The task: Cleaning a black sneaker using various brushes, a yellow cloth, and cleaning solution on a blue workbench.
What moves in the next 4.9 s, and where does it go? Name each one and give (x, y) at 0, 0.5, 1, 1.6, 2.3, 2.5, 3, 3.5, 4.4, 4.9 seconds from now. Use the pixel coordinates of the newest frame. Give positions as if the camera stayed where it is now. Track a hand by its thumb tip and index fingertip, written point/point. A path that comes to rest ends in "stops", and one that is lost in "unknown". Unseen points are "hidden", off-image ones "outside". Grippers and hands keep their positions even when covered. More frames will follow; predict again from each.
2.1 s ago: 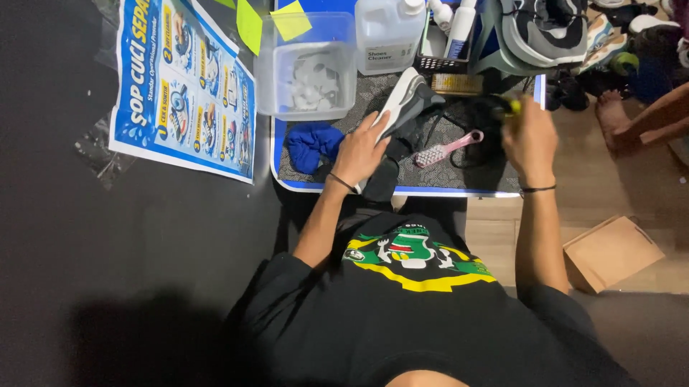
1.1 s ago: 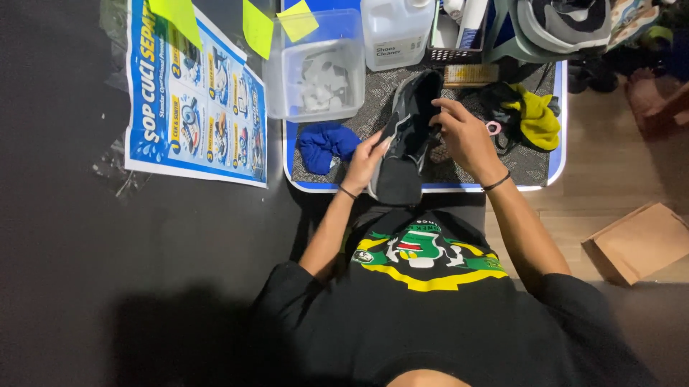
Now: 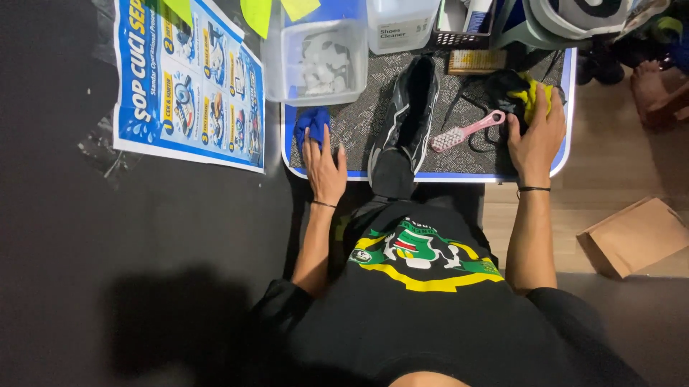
black sneaker with white sole: (407, 125) (407, 125) (407, 149) (403, 133) (405, 135) (396, 144) stops
yellow cloth with dark backing: (525, 97) (543, 79) (400, 101) (399, 110) (401, 114) (370, 80) (316, 43) (307, 24) (304, 52) (316, 31)
left hand: (341, 146)/(325, 125) (344, 141)/(346, 126) (412, 127)/(402, 104) (386, 113)/(390, 95) (377, 113)/(369, 78) (349, 92)/(352, 61) (289, 3)/(304, 27) (282, 14)/outside (305, 42)/(296, 38) (291, 53)/(287, 37)
right hand: (514, 115)/(539, 86) (557, 97)/(564, 84) (419, 118)/(417, 100) (405, 127)/(405, 130) (409, 115)/(406, 122) (378, 78)/(368, 79) (322, 44)/(309, 25) (321, 49)/(304, 10) (311, 69)/(296, 8) (313, 51)/(322, 31)

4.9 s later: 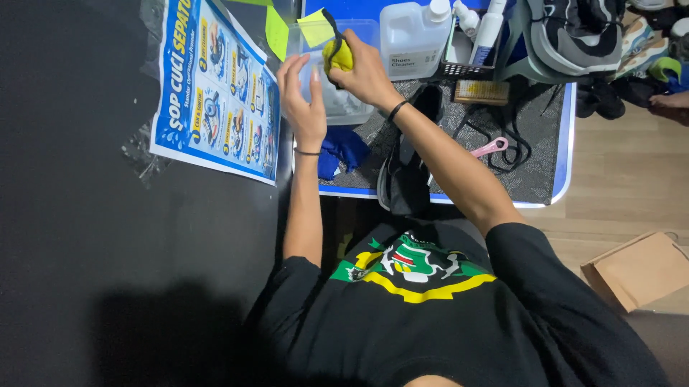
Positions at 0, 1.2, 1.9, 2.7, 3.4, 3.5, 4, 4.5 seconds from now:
black sneaker with white sole: (407, 159) (407, 159) (407, 159) (407, 159) (415, 149) (416, 149) (420, 151) (416, 156)
yellow cloth with dark backing: (337, 54) (328, 39) (332, 25) (347, 35) (413, 151) (410, 148) (422, 118) (410, 108)
left hand: (313, 72)/(310, 58) (337, 95)/(344, 97) (326, 89)/(331, 80) (317, 95)/(325, 86) (396, 124)/(393, 131) (397, 124)/(397, 133) (397, 128)/(397, 134) (398, 130)/(399, 135)
right hand: (332, 72)/(341, 54) (306, 36)/(322, 50) (316, 12)/(332, 29) (338, 21)/(346, 33) (433, 169)/(417, 148) (424, 153)/(412, 148) (428, 138)/(414, 132) (419, 112)/(421, 98)

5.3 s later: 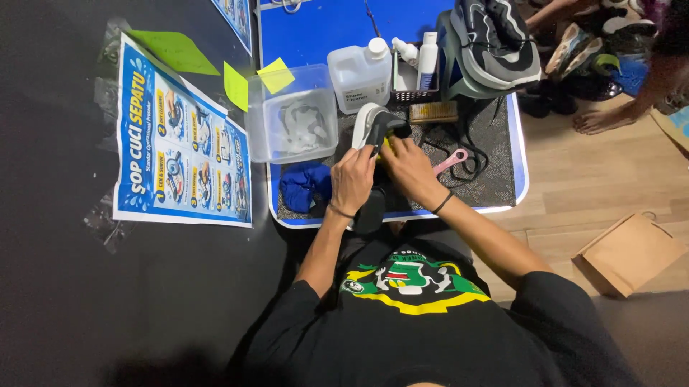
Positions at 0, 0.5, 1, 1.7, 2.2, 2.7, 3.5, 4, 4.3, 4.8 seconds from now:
black sneaker with white sole: (377, 161) (387, 160) (392, 155) (383, 157) (379, 157) (382, 157) (365, 155) (362, 153) (367, 156) (375, 156)
yellow cloth with dark backing: (388, 144) (407, 142) (399, 156) (388, 176) (390, 154) (393, 143) (375, 165) (376, 163) (393, 127) (391, 143)
left hand: (372, 154)/(373, 150) (390, 151)/(389, 151) (399, 156)/(398, 152) (387, 149)/(381, 146) (382, 147)/(379, 147) (381, 146)/(377, 146) (360, 145)/(358, 146) (358, 143)/(357, 142) (371, 145)/(368, 141) (378, 142)/(377, 142)
right hand: (387, 161)/(383, 147) (409, 153)/(403, 144) (399, 189)/(399, 174) (391, 181)/(387, 171) (401, 177)/(389, 159) (396, 156)/(388, 145) (365, 178)/(365, 159) (369, 173)/(368, 155) (390, 127)/(392, 116) (393, 145)/(390, 126)

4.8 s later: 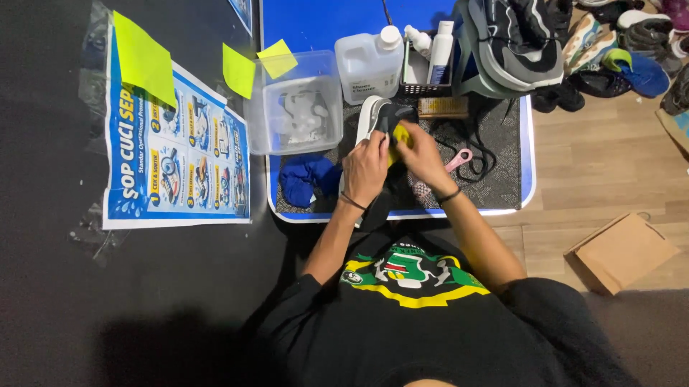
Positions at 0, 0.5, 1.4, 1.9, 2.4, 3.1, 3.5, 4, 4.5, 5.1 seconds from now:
yellow cloth with dark backing: (398, 140) hidden hidden (409, 137) (400, 155) (386, 179) (380, 165) (386, 162) (376, 143) (370, 153)
left hand: (386, 140)/(385, 139) (393, 141)/(390, 140) (403, 141)/(402, 143) (398, 142)/(397, 144) (387, 139)/(388, 139) (386, 137)/(386, 140) (365, 130)/(370, 139) (370, 132)/(374, 136) (353, 171)/(352, 153) (355, 190)/(344, 170)
right hand: (400, 141)/(399, 121) (394, 139)/(394, 132) (410, 132)/(410, 131) (409, 137)/(413, 131) (392, 182)/(391, 184) (382, 198)/(383, 191) (371, 175)/(373, 169) (392, 175)/(390, 161) (375, 143)/(374, 133) (371, 153)/(370, 147)

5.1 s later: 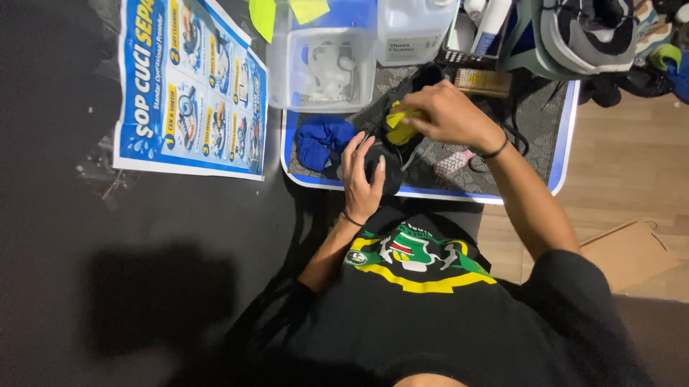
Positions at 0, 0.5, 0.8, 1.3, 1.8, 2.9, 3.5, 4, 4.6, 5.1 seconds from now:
black sneaker with white sole: (398, 131) (403, 116) (403, 116) (403, 116) (403, 116) (403, 116) (403, 116) (403, 116) (395, 134) (401, 138)
yellow cloth with dark backing: (403, 123) (468, 120) (488, 129) (512, 140) (485, 138) (500, 148) (461, 141) (454, 100) (421, 103) (395, 108)
left hand: (381, 160)/(372, 137) (442, 154)/(437, 113) (478, 171)/(472, 134) (489, 124)/(519, 108) (491, 73)/(506, 51) (494, 159)/(514, 101) (438, 146)/(453, 109) (347, 158)/(346, 148) (357, 166)/(355, 172) (355, 163)/(363, 171)
right hand: (404, 123)/(403, 116) (494, 87)/(504, 72) (529, 104)/(541, 90) (550, 128)/(554, 112) (483, 163)/(466, 148) (485, 186)/(501, 135) (455, 149)/(465, 138) (448, 110)/(461, 93) (387, 136)/(393, 130) (377, 155)/(385, 151)

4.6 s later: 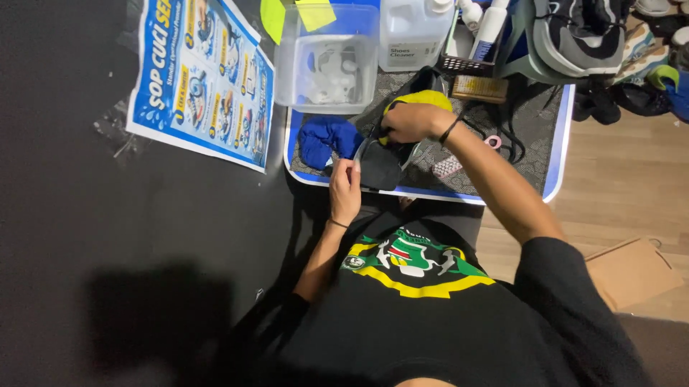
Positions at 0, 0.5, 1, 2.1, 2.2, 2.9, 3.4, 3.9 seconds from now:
black sneaker with white sole: (394, 134) (394, 138) (413, 133) (411, 132) (412, 128) stops
yellow cloth with dark backing: (420, 105) (394, 110) hidden (393, 141) (394, 139) (510, 58) (591, 154) (510, 156)
left hand: (356, 163)/(355, 170) (354, 159)/(362, 168) (357, 162)/(365, 154) (372, 162)/(375, 148) (372, 162)/(375, 148) (381, 167)/(380, 149) (382, 171)/(398, 152) (404, 106)/(404, 102)
right hand: (386, 136)/(393, 131) (376, 153)/(384, 151) (383, 161)/(388, 163) (400, 144)/(397, 150) (400, 140)/(397, 147) (610, 51)/(579, 44) (663, 128)/(656, 119) (507, 142)/(506, 122)

